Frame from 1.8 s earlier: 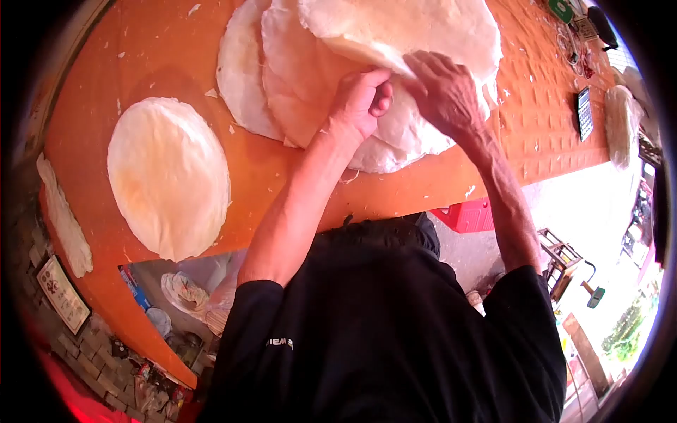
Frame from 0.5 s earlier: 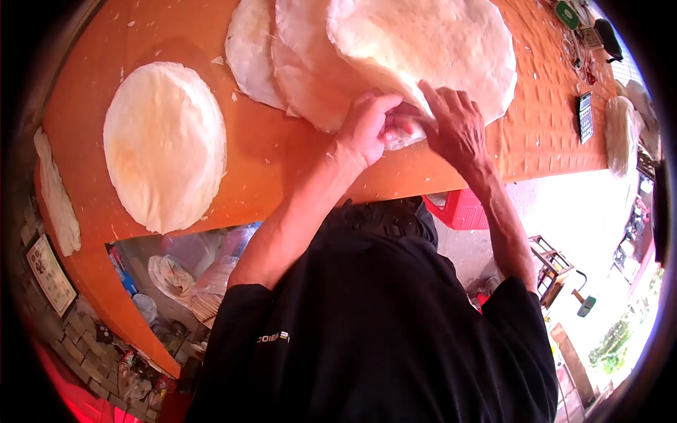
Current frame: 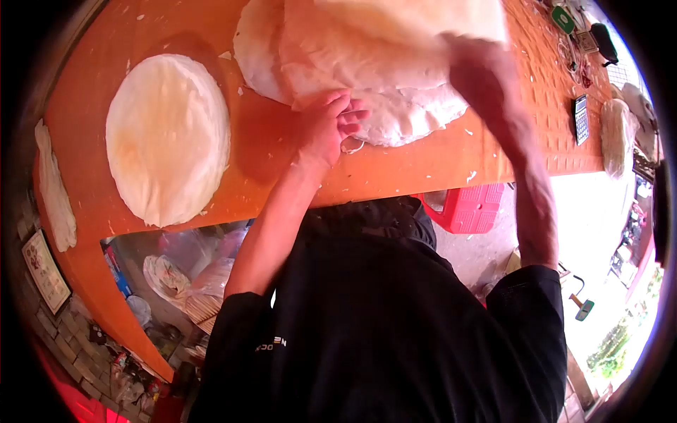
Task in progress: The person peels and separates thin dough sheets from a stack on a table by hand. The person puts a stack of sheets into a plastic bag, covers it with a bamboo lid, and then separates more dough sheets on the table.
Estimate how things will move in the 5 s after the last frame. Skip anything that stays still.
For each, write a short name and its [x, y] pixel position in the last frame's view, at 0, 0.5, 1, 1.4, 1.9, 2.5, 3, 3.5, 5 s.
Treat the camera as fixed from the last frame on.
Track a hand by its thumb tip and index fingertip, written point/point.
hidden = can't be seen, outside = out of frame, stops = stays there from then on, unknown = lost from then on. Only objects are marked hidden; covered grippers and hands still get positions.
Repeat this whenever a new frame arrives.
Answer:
bunch of thin round dough sheets: [407, 16] [392, 15] [377, 29] [373, 6] [402, 26] [408, 30] [406, 34] [426, 8] [383, 65]
left hand: [343, 96]/[350, 94] [350, 87]/[353, 84] [350, 76]/[359, 78] [349, 84]/[359, 79] [362, 90]/[364, 84] [370, 81]/[372, 76] [370, 73]/[379, 70] [361, 89]/[362, 85] [349, 109]/[356, 113]
right hand: [462, 53]/[449, 48] [420, 47]/[416, 46] [375, 77]/[372, 60] [413, 29]/[415, 28] [427, 62]/[418, 59] [395, 70]/[383, 42] [391, 66]/[393, 59] [457, 39]/[438, 22] [363, 145]/[366, 131]

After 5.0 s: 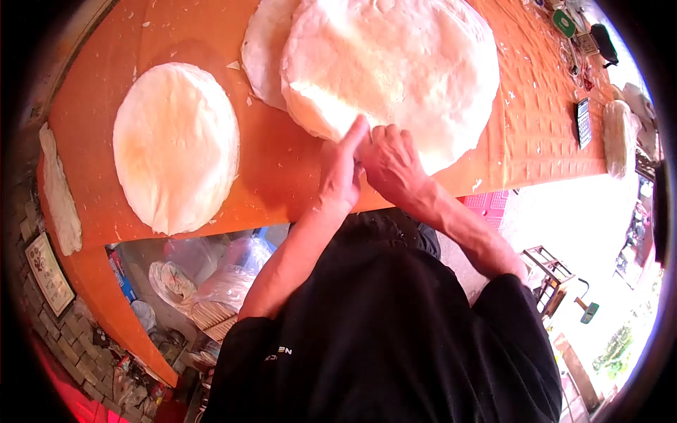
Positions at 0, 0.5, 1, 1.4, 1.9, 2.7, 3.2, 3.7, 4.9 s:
bunch of thin round dough sheets: [391, 76] [360, 92] [363, 92] [363, 90] [359, 88] [162, 156] [176, 164] [177, 163] [174, 148]
bunch of thin round dough sheets: hidden hidden hidden hidden hidden [337, 59] [337, 59] [337, 59] [379, 67]
left hand: [359, 120]/[365, 124] [290, 134]/[286, 118] [292, 129]/[284, 120] [235, 116]/[260, 100] [292, 132]/[282, 116] [110, 207]/[109, 193] [126, 220]/[138, 204] [134, 231]/[141, 206] [123, 245]/[117, 243]
right hand: [372, 156]/[375, 142] [452, 50]/[460, 50] [433, 48]/[428, 50] [465, 54]/[456, 52] [443, 39]/[431, 48] [175, 80]/[180, 83] [183, 95]/[185, 81] [188, 85]/[196, 80] [405, 149]/[409, 100]

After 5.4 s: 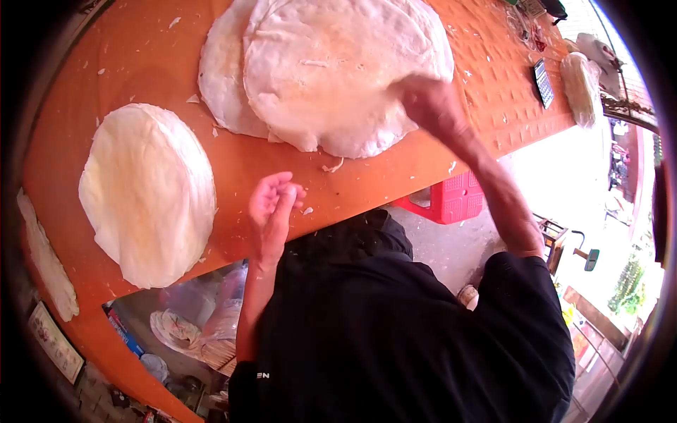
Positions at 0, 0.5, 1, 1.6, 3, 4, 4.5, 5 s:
bunch of thin round dough sheets: [344, 72] [366, 59] [393, 53] [350, 72] [344, 48] [332, 59] [331, 66] [321, 72]
left hand: [289, 185]/[288, 173] [319, 138]/[321, 145] [338, 115]/[333, 103] [289, 144]/[286, 141] [308, 123]/[312, 120] [320, 106]/[322, 96] [304, 134]/[320, 125] [292, 136]/[318, 128]
right hand: [405, 95]/[397, 91] [374, 112]/[381, 112] [385, 64]/[389, 67] [372, 120]/[367, 116] [392, 67]/[387, 66] [367, 69]/[387, 65] [364, 119]/[353, 116] [341, 137]/[337, 127]

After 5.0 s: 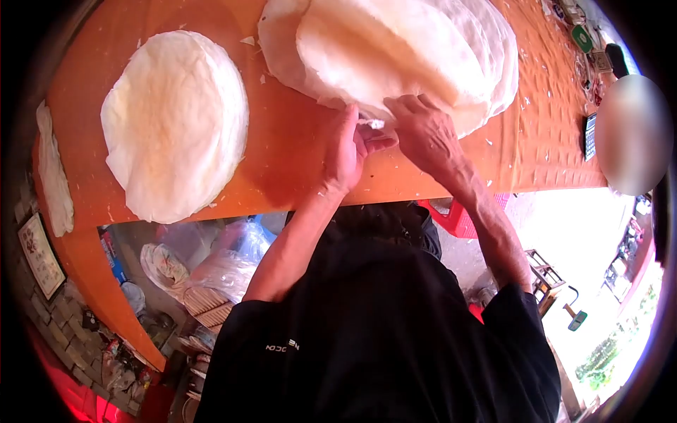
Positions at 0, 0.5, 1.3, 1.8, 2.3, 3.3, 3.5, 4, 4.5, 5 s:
bunch of thin round dough sheets: [394, 51] [395, 31] [412, 46] [415, 44] [487, 18] [419, 42] [456, 18] [423, 26] [433, 53] [494, 25]
left hand: [348, 105]/[375, 105] [348, 92]/[370, 90] [369, 85]/[372, 84] [381, 72]/[392, 72] [372, 88]/[372, 82] [359, 64]/[371, 60] [346, 95]/[353, 96] [389, 109]/[392, 106] [405, 93]/[410, 89] [345, 124]/[348, 119]
right hand: [397, 121]/[396, 110] [445, 72]/[440, 69] [431, 85]/[425, 79] [416, 89]/[416, 69] [491, 41]/[482, 26] [411, 82]/[416, 68] [493, 48]/[490, 45] [470, 59]/[458, 48] [436, 104]/[439, 80] [509, 59]/[499, 48]

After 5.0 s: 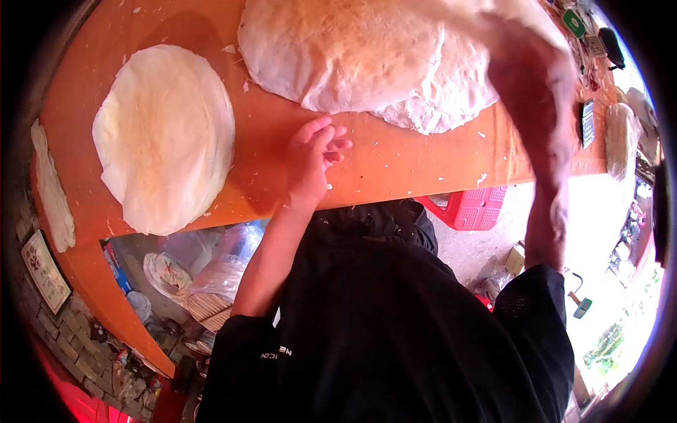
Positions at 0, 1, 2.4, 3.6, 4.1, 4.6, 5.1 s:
bunch of thin round dough sheets: [476, 13] [371, 72] [198, 98] [163, 140] stops
bunch of dough sheets with browned patch: [338, 44] [338, 44] hidden [345, 31] [344, 27] [389, 46] [385, 16]
left hand: [329, 127]/[333, 121] [330, 122]/[325, 106] [101, 205]/[98, 191] [175, 188]/[159, 169] [284, 173]/[278, 158] [294, 89]/[335, 76] [334, 70]/[357, 73]
right hand: [494, 48]/[482, 37] [447, 181]/[443, 169] outside [448, 34]/[446, 45] outside/[411, 3] [470, 55]/[476, 56] [442, 39]/[449, 45]

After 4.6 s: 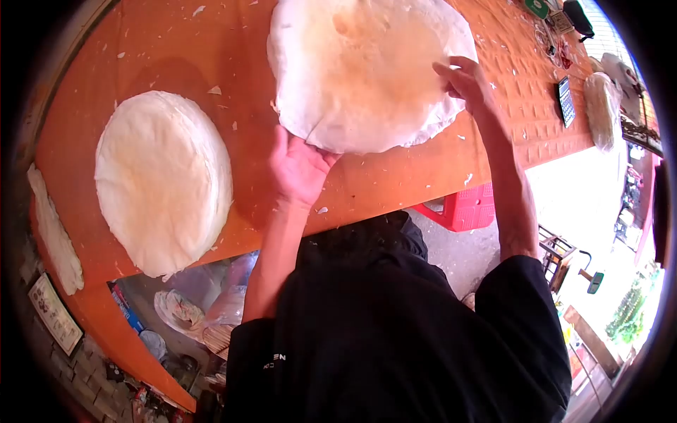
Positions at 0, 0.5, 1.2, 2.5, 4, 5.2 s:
bunch of dough sheets with browned patch: [362, 69] [357, 41] [396, 46] [382, 69] [386, 57] [428, 15]
left hand: [280, 125]/[315, 107] [313, 103]/[334, 101] [364, 107]/[364, 103] [355, 134]/[361, 133] [352, 118]/[348, 118] [337, 113]/[341, 109]
right hand: [436, 65]/[443, 64] [407, 56]/[415, 60] [425, 97]/[416, 85] [415, 114]/[406, 104] [417, 97]/[407, 88] [461, 35]/[449, 22]

